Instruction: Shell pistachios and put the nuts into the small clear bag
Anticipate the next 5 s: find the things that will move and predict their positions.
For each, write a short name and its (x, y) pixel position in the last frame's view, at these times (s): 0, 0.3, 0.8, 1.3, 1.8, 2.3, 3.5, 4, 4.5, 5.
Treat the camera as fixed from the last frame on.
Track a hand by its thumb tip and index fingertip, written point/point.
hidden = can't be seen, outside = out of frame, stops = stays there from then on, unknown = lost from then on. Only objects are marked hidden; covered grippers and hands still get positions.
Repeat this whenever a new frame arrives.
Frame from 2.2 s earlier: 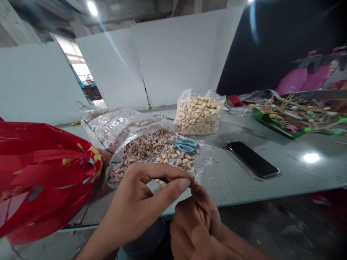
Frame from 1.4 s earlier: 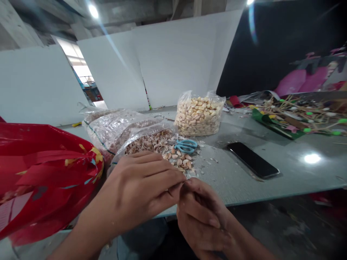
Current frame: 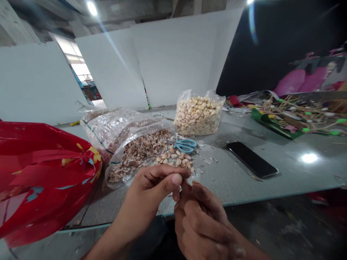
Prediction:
left hand: (180, 180)/(185, 176) (181, 175)/(186, 173) (203, 197)/(208, 186) (206, 205)/(209, 192) (175, 185)/(171, 176) (177, 184)/(169, 183) (173, 175)/(172, 177) (186, 185)/(184, 190) (193, 200)/(191, 205) (196, 200)/(193, 207)
right hand: (185, 170)/(232, 238) (183, 168)/(220, 224) (178, 186)/(214, 241) (172, 186)/(204, 239) (179, 175)/(177, 180) (175, 177)/(172, 179) (179, 173)/(185, 178) (185, 184)/(187, 184) (188, 195)/(192, 197) (192, 195)/(194, 195)

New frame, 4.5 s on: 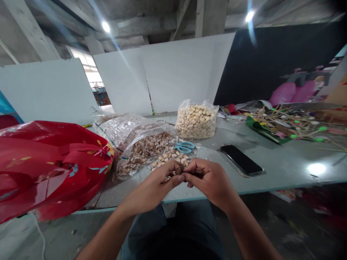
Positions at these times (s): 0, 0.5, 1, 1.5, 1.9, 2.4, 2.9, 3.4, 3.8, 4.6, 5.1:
small pale pistachio: hidden hidden hidden hidden hidden hidden hidden hidden (154, 165) (163, 141) (164, 143)
left hand: (184, 175)/(183, 180) (186, 174)/(185, 181) (187, 172)/(183, 180) (175, 161)/(179, 168) (154, 135)/(154, 146) (159, 146)/(159, 147) (160, 155)/(165, 155) (159, 146)/(162, 147) (160, 140)/(160, 142) (164, 144)/(165, 139) (162, 143)/(165, 138)
right hand: (182, 175)/(185, 177) (184, 174)/(186, 176) (184, 173)/(188, 173) (187, 167)/(188, 170) (186, 145)/(185, 151) (170, 156)/(166, 152) (172, 159)/(167, 154) (169, 156)/(165, 155) (153, 169)/(154, 166) (165, 143)/(162, 140) (166, 145)/(166, 144)

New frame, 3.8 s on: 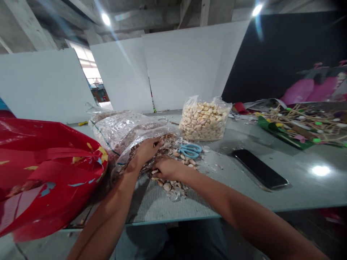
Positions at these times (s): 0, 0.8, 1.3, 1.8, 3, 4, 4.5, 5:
small pale pistachio: (155, 171) (166, 144) (167, 146) (165, 144) (165, 143) (167, 142) (166, 141) (165, 140)
left hand: (162, 142)/(162, 144) (167, 147)/(168, 140) (164, 146)/(168, 139) (164, 147)/(166, 141) (165, 145)/(167, 139) (167, 144)/(168, 139) (160, 137)/(163, 140) (166, 140)/(168, 136)
right hand: (153, 177)/(154, 173) (168, 146)/(165, 142) (169, 148)/(169, 147) (168, 144)/(166, 143) (170, 143)/(166, 141) (170, 143)/(169, 144) (171, 139)/(172, 141) (168, 141)/(166, 139)

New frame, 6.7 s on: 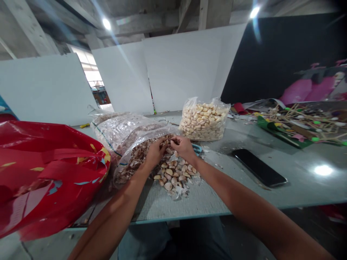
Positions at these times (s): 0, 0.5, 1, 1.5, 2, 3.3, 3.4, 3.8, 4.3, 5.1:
small pale pistachio: (166, 144) (166, 143) (167, 143) (164, 140) (167, 143) hidden hidden (166, 141) (166, 143) (159, 142)
left hand: (168, 144)/(170, 138) (167, 145)/(167, 139) (169, 145)/(169, 139) (166, 141)/(168, 136) (166, 146)/(170, 138) (158, 139)/(161, 139) (160, 139)/(163, 139) (166, 142)/(167, 138) (166, 145)/(168, 139) (162, 140)/(161, 140)
right hand: (170, 142)/(168, 143) (170, 145)/(167, 143) (171, 143)/(169, 141) (178, 139)/(175, 137) (170, 143)/(168, 145) (181, 137)/(180, 136) (178, 139)/(176, 138) (169, 144)/(167, 142) (170, 143)/(167, 143) (177, 140)/(176, 139)

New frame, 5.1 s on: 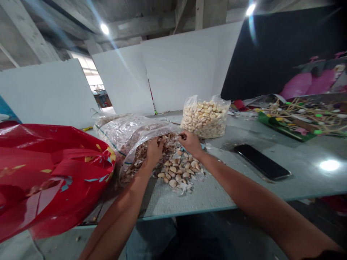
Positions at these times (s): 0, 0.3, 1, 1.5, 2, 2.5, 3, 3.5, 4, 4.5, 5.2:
small pale pistachio: (162, 141) (168, 141) (169, 143) (171, 143) (172, 143) (170, 143) (171, 146) (168, 142) stops
left hand: (164, 139)/(164, 139) (168, 143)/(170, 137) (169, 145)/(171, 139) (168, 145)/(171, 139) (173, 146)/(175, 139) (172, 144)/(174, 139) (174, 147)/(174, 139) (171, 143)/(172, 139) stops
right hand: (179, 138)/(178, 137) (174, 140)/(172, 141) (174, 143)/(172, 143) (175, 143)/(174, 142) (176, 141)/(175, 140) (177, 140)/(175, 139) (178, 139)/(177, 138) (179, 137)/(178, 137) (175, 139)/(173, 139) (174, 143)/(171, 144) (174, 142)/(170, 140)

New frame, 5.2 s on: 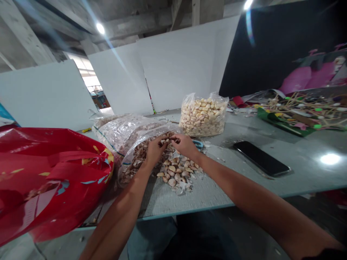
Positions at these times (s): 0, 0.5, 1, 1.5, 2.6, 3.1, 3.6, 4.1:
small pale pistachio: (168, 141) (168, 142) (168, 141) (169, 142) (168, 140) (175, 135) (192, 103) hidden
left hand: (167, 143)/(168, 136) (168, 144)/(171, 138) (167, 143)/(168, 137) (167, 143)/(169, 138) (169, 142)/(168, 140) (166, 140)/(165, 136) (166, 140)/(168, 138) (164, 139)/(164, 149)
right hand: (172, 141)/(169, 139) (173, 142)/(170, 142) (171, 141)/(169, 141) (174, 140)/(172, 139) (172, 141)/(172, 139) (174, 137)/(172, 139) (190, 105)/(191, 102) (205, 81)/(203, 91)

